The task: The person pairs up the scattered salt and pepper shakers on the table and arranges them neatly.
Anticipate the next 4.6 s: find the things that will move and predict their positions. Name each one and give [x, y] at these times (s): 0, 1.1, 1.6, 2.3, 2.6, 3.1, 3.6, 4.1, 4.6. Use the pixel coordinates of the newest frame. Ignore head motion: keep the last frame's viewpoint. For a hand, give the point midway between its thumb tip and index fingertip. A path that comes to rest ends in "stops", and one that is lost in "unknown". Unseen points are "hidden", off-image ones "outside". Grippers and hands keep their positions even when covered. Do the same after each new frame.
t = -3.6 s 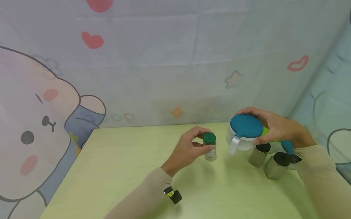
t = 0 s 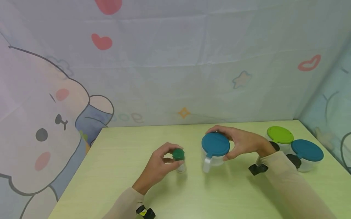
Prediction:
small shaker with green cap: [179, 160] [172, 162] [169, 163] [163, 165] [161, 166] [157, 167] [154, 168] [151, 169] [150, 170]
white handled container with blue lid: [215, 150] [206, 151] [202, 152] [195, 155] [191, 155] [187, 156] [182, 158] [178, 160] [173, 163]
left hand: [181, 152] [174, 155] [171, 155] [166, 157] [163, 157] [159, 159] [156, 160] [153, 160] [152, 160]
right hand: [211, 144] [202, 146] [198, 147] [191, 149] [188, 149] [184, 150] [180, 151] [175, 154] [171, 156]

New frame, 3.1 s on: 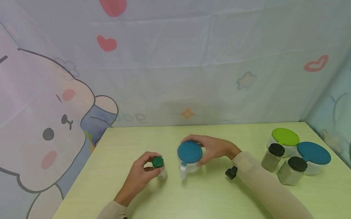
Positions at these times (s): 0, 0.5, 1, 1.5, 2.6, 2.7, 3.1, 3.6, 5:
small shaker with green cap: [160, 167] [157, 169] [154, 169] [153, 170] [151, 172] stops
white handled container with blue lid: [190, 157] [185, 159] [181, 161] [176, 163] [169, 166] [169, 166] [168, 167] [167, 166] [165, 164]
left hand: [162, 159] [159, 160] [157, 160] [156, 160] [153, 162] [153, 162] [153, 163] [151, 164] [150, 162]
right hand: [187, 151] [183, 152] [178, 155] [174, 157] [167, 159] [167, 159] [166, 160] [165, 159] [164, 157]

